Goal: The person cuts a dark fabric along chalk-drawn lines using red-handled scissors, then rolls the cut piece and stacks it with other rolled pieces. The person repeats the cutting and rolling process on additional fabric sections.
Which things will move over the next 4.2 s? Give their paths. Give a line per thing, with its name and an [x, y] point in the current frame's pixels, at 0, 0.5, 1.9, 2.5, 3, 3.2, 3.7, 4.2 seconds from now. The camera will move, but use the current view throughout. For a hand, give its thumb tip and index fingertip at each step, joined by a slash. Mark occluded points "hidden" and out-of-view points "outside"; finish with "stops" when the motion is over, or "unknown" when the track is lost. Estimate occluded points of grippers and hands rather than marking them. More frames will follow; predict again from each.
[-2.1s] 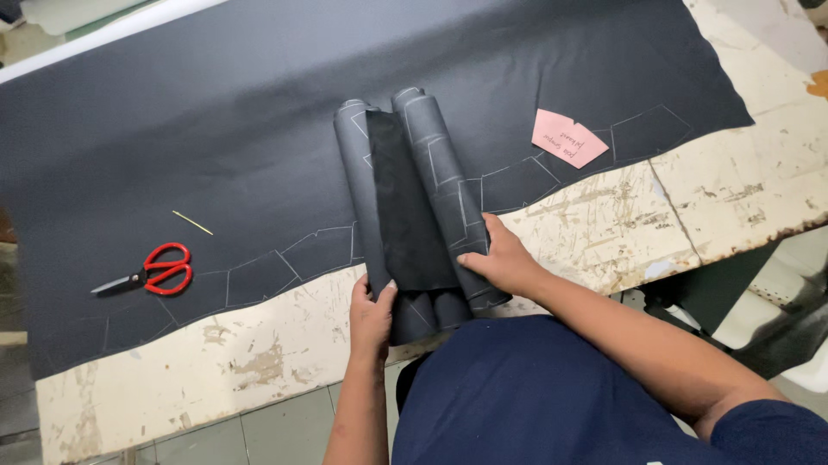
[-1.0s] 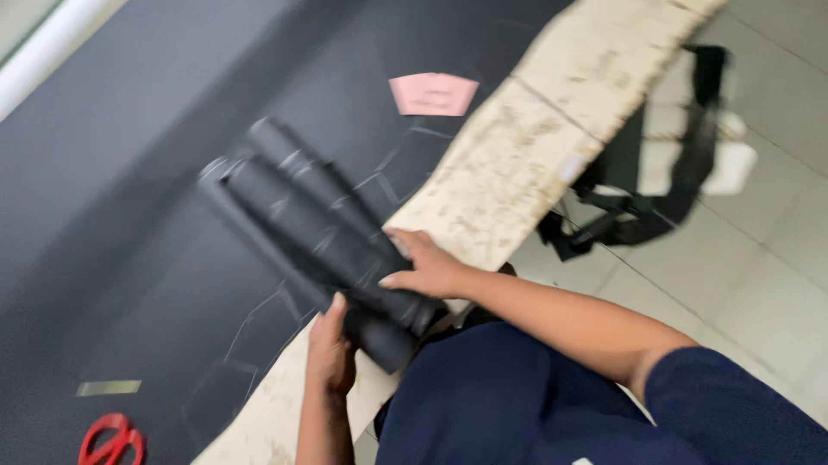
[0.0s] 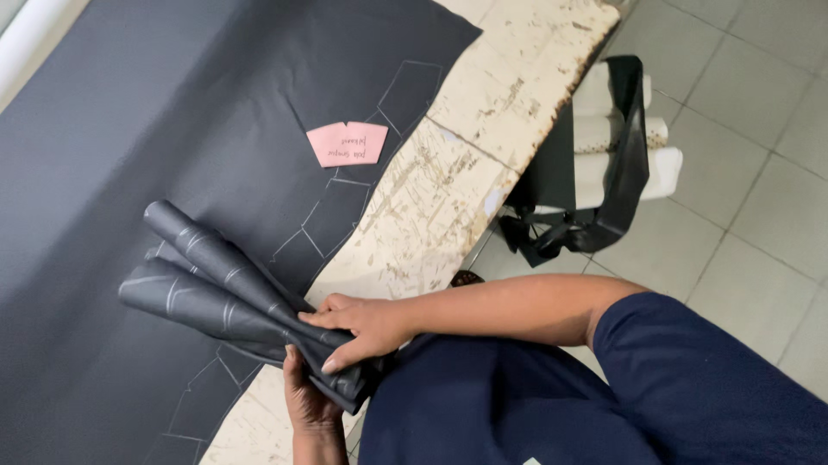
bundle of rolled dark fabric: [246, 306] [254, 312] [212, 355] [605, 172] [610, 129] [605, 134] [602, 141] [602, 141]
pink paper pattern template: [347, 143] [347, 143] [439, 221] [650, 215] [651, 165] [628, 170] [650, 165] [635, 149]
left hand: [289, 351]/[314, 327] [298, 358]/[321, 329] [296, 422]/[308, 393] [614, 259]/[598, 232] [636, 211]/[603, 156] [613, 212]/[610, 161] [567, 257]/[551, 211] [516, 314]/[478, 293]
right hand: [332, 371]/[304, 316] [496, 152]/[492, 143] [446, 237]/[440, 225] [666, 225]/[643, 211] [649, 159]/[628, 164] [629, 164]/[615, 173] [651, 160]/[636, 163] [626, 156]/[631, 140]

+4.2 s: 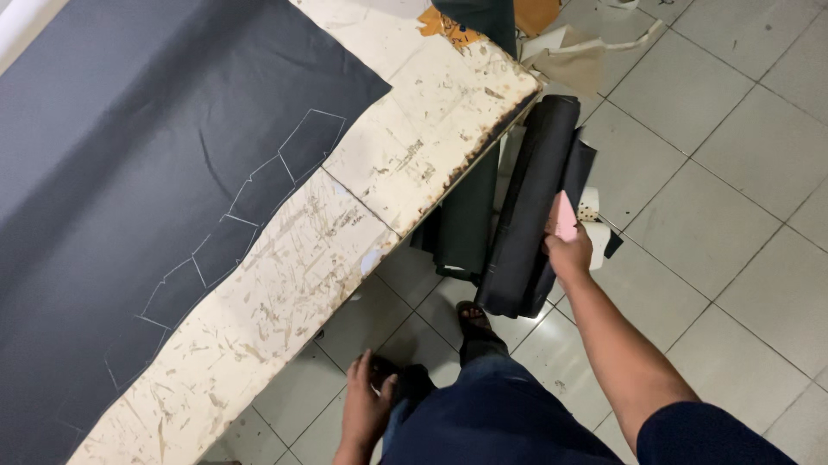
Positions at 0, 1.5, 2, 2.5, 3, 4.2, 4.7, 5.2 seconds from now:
pink paper pattern template: [561, 217] [449, 276] [285, 410] outside outside outside outside outside
left hand: [397, 370]/[369, 341] [381, 343]/[381, 321] [277, 391]/[295, 392] outside outside outside outside outside
right hand: [541, 226]/[556, 208] [462, 254]/[465, 265] [315, 371]/[322, 368] [182, 446]/[188, 436] outside outside outside/[19, 464] unknown

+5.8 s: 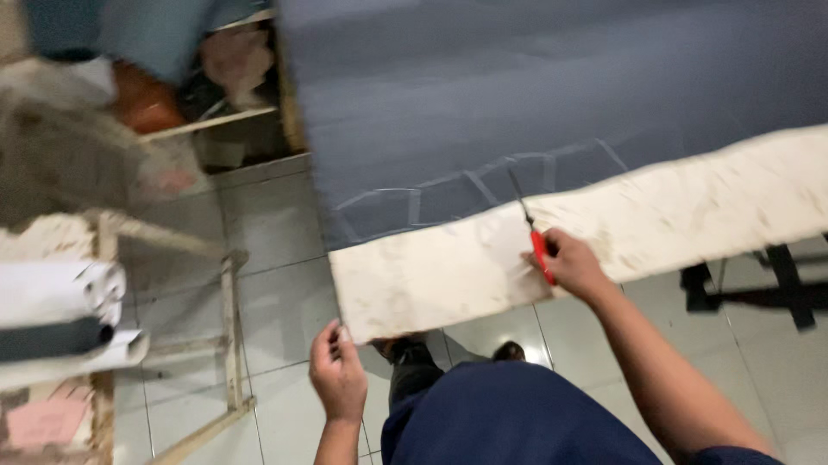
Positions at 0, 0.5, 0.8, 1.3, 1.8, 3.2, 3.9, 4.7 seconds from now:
red-handled scissors: [534, 235] [789, 345] outside outside outside outside outside outside
large dark fabric sheet: [543, 97] [543, 97] [629, 60] [693, 31] [707, 65] [810, 128] [806, 147] [813, 161]
left hand: [346, 335]/[336, 324] [517, 198]/[505, 195] [609, 152]/[605, 150] [754, 124]/[750, 135] [696, 192]/[692, 204] outside outside outside
right hand: [525, 254]/[543, 248] [754, 354]/[757, 345] [823, 331]/[826, 327] outside outside outside outside outside

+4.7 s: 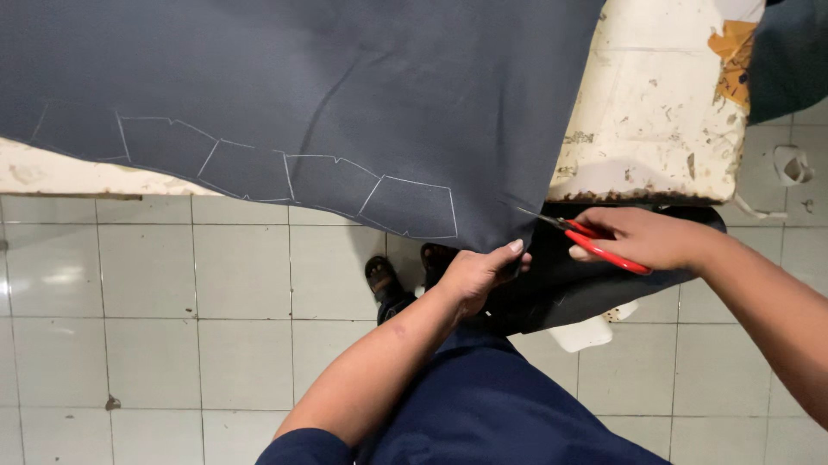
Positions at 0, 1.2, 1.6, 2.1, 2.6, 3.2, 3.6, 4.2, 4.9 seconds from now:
red-handled scissors: [580, 236] [524, 209] [487, 200] [485, 196] [445, 193] [404, 178] [371, 160] [337, 151] [352, 162]
large dark fabric sheet: [336, 103] [331, 105] [334, 102] [341, 87] [357, 77] [367, 80] [346, 72] [332, 63] [283, 13]
chalk-marked dark fabric strip: hidden hidden hidden [394, 218] [388, 215] [376, 223] [358, 233] [345, 215] [243, 181]
left hand: [520, 243]/[527, 256] [516, 261]/[515, 276] [511, 268]/[510, 279] [426, 215]/[433, 205] [437, 235]/[442, 224] [434, 254]/[441, 245] [426, 270]/[431, 261] [394, 265]/[378, 253] [272, 177]/[285, 170]
right hand: [567, 256]/[579, 244] [525, 224]/[533, 224] [485, 212]/[495, 209] [482, 210]/[493, 214] [442, 207]/[460, 209] [400, 189]/[421, 193] [365, 175]/[390, 175] [333, 166]/[360, 167] [345, 173]/[364, 179]

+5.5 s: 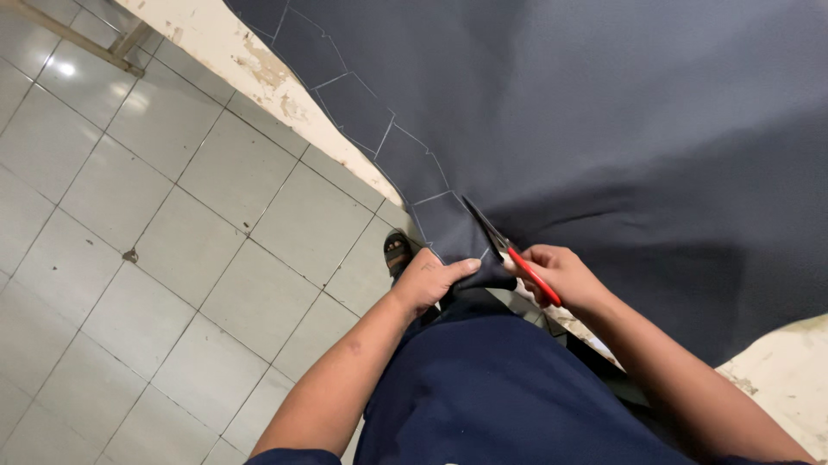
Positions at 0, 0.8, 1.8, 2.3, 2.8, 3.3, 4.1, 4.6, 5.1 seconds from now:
red-handled scissors: [514, 254] [482, 214] [424, 137] [387, 103] [363, 76] [334, 33] outside outside outside
large dark fabric sheet: [608, 142] [581, 121] [529, 79] [505, 22] stops
chalk-marked dark fabric strip: [459, 242] [438, 216] [404, 199] [346, 182] [280, 164] [206, 148] [158, 141] [148, 118] [139, 94]
left hand: [476, 264]/[481, 255] [440, 209]/[447, 204] [411, 229]/[417, 224] [346, 245]/[359, 235] [260, 253]/[274, 248] [171, 260]/[188, 260] [68, 310]/[86, 303] unknown
right hand: [506, 259]/[514, 271] [475, 216]/[483, 232] [411, 139]/[429, 162] [376, 104]/[393, 126] [348, 73]/[367, 99] [318, 29]/[339, 57] outside/[292, 19] outside/[279, 2] outside

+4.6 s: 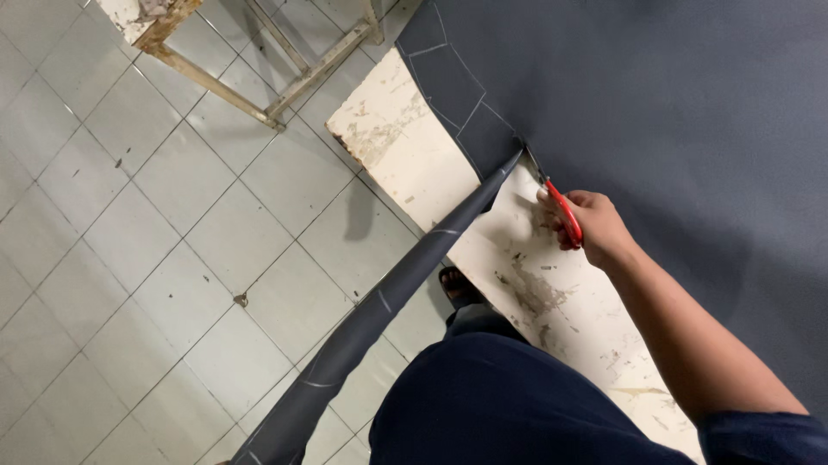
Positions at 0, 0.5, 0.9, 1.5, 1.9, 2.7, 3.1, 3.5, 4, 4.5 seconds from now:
red-handled scissors: [554, 194] [537, 156] [528, 145] [538, 143] [516, 129] [513, 144] [508, 148] [497, 134] [472, 106] [448, 96]
large dark fabric sheet: [673, 155] [673, 155] [673, 155] [662, 78] [644, 85] [624, 90] [629, 97] [625, 84] [606, 60] [648, 32]
chalk-marked dark fabric strip: [388, 305] [384, 281] [380, 261] [429, 167] [451, 120] [458, 153] [455, 165] [444, 168] [422, 177] [391, 218]
right hand: [541, 190]/[548, 213] [525, 150]/[531, 175] [515, 142]/[525, 168] [529, 142]/[532, 163] [507, 124]/[515, 152] [503, 145]/[509, 168] [498, 147]/[505, 170] [486, 135]/[497, 160] [456, 106]/[476, 132] [437, 99]/[463, 116]

